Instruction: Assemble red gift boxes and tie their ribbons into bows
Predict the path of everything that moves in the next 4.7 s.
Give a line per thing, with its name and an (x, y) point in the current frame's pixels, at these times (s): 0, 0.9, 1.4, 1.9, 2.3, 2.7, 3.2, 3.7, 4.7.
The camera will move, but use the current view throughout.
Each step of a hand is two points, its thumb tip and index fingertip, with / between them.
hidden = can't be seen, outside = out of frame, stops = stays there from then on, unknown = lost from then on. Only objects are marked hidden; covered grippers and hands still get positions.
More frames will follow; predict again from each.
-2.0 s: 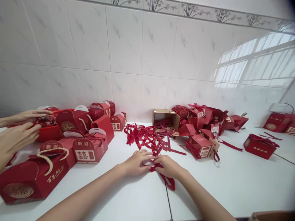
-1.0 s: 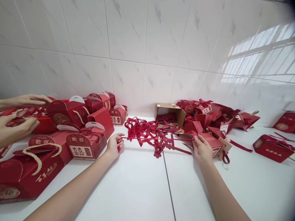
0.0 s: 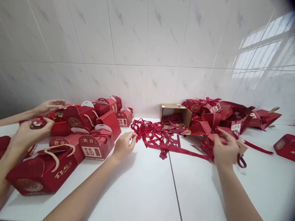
small red gift box with red cord handle: (96, 143) (152, 158) (157, 157) (157, 158) (154, 157) (154, 161) (155, 167) (148, 161) (146, 162)
red satin ribbon: (210, 149) (201, 157) stops
left hand: (136, 139)/(137, 139) (157, 156)/(149, 153) (149, 136)/(144, 133) (152, 149)/(147, 130) (151, 157)/(147, 135) (149, 159)/(149, 149) (155, 178)/(155, 150) (145, 152)/(150, 144) (145, 152)/(148, 149)
right hand: (215, 134)/(217, 130) (164, 159)/(160, 146) (175, 146)/(177, 148) (178, 142)/(179, 139) (169, 150)/(164, 137) (160, 155)/(160, 141) (161, 152)/(162, 146) (155, 164)/(156, 145) (164, 157)/(158, 149)

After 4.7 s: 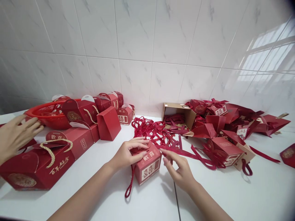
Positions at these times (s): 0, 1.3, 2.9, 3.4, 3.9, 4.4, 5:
small red gift box with red cord handle: (147, 163) (146, 156) (145, 162) stops
red satin ribbon: hidden (180, 146) outside outside hidden outside outside
left hand: (145, 153)/(149, 149) (144, 145)/(145, 147) (100, 150)/(99, 148) (38, 123)/(74, 129) outside outside/(25, 136) (99, 220)/outside
right hand: (165, 159)/(160, 150) (193, 139)/(192, 139) unknown

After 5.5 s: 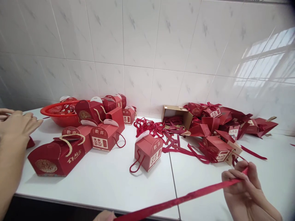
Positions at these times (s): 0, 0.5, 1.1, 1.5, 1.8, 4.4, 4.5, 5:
small red gift box with red cord handle: (148, 152) (148, 152) (149, 150) (149, 152) (149, 154) (154, 168) (154, 168) (154, 170)
red satin ribbon: (184, 198) (201, 171) (195, 168) (194, 173) (195, 174) (177, 196) (177, 175) (166, 174)
right hand: (244, 174)/(249, 164) (253, 146)/(267, 145) (169, 144)/(170, 142) (165, 148)/(167, 147) (163, 150)/(166, 148) (214, 167)/(208, 161) (178, 150)/(177, 151) (157, 145)/(157, 144)

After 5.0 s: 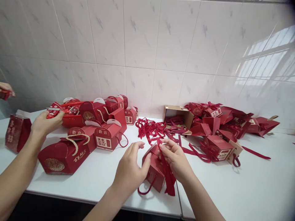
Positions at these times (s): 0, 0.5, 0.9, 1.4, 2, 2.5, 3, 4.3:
small red gift box with red cord handle: (157, 168) (158, 171) (160, 173) stops
red satin ribbon: (169, 172) (172, 177) (175, 177) (177, 176) (169, 167) (148, 153) (159, 148) (162, 161)
left hand: (147, 155)/(145, 148) (146, 150)/(147, 148) (148, 154)/(148, 151) (150, 153)/(146, 147) (142, 153)/(139, 160) (109, 157)/(106, 164) (125, 154)/(120, 159) (152, 157)/(142, 164)
right hand: (160, 144)/(159, 143) (155, 148)/(162, 148) (155, 152)/(162, 149) (153, 152)/(162, 153) (156, 148)/(164, 152) (157, 149)/(163, 154) (184, 146)/(185, 149) (179, 169)/(172, 163)

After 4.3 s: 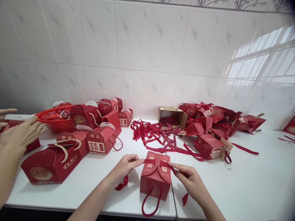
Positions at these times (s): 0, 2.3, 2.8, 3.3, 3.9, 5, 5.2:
red satin ribbon: (156, 163) (155, 166) (155, 164) (155, 161) (156, 159) (159, 140) (163, 133)
right hand: (173, 170)/(167, 164) (174, 171)/(183, 184) (177, 169)/(187, 181) (181, 165)/(186, 175) (186, 167)/(177, 172) (171, 118)/(168, 119) (168, 125)/(166, 130)

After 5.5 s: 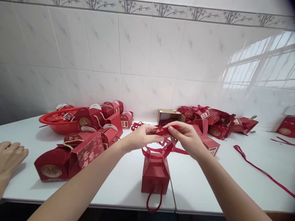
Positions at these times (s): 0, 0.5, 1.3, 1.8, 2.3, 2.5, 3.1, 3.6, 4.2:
small red gift box with red cord handle: (155, 173) (155, 173) (157, 172) (158, 171) (161, 179) (163, 181) (162, 178) stops
red satin ribbon: (162, 133) (159, 133) (156, 159) (157, 161) (162, 163) (162, 162) (163, 159) (162, 163) (161, 165)
left hand: (164, 136)/(163, 142) (150, 140)/(153, 140) (145, 157)/(144, 155) (145, 155)/(140, 155) (158, 161)/(155, 173) (159, 162)/(158, 174) (159, 162)/(164, 167) (160, 164)/(166, 169) (149, 164)/(153, 167)
right hand: (168, 127)/(164, 130) (175, 136)/(168, 132) (175, 153)/(168, 154) (171, 158)/(179, 159) (174, 159)/(175, 168) (164, 161)/(165, 170) (165, 164)/(166, 168) (168, 170)/(169, 171) (175, 168)/(176, 170)

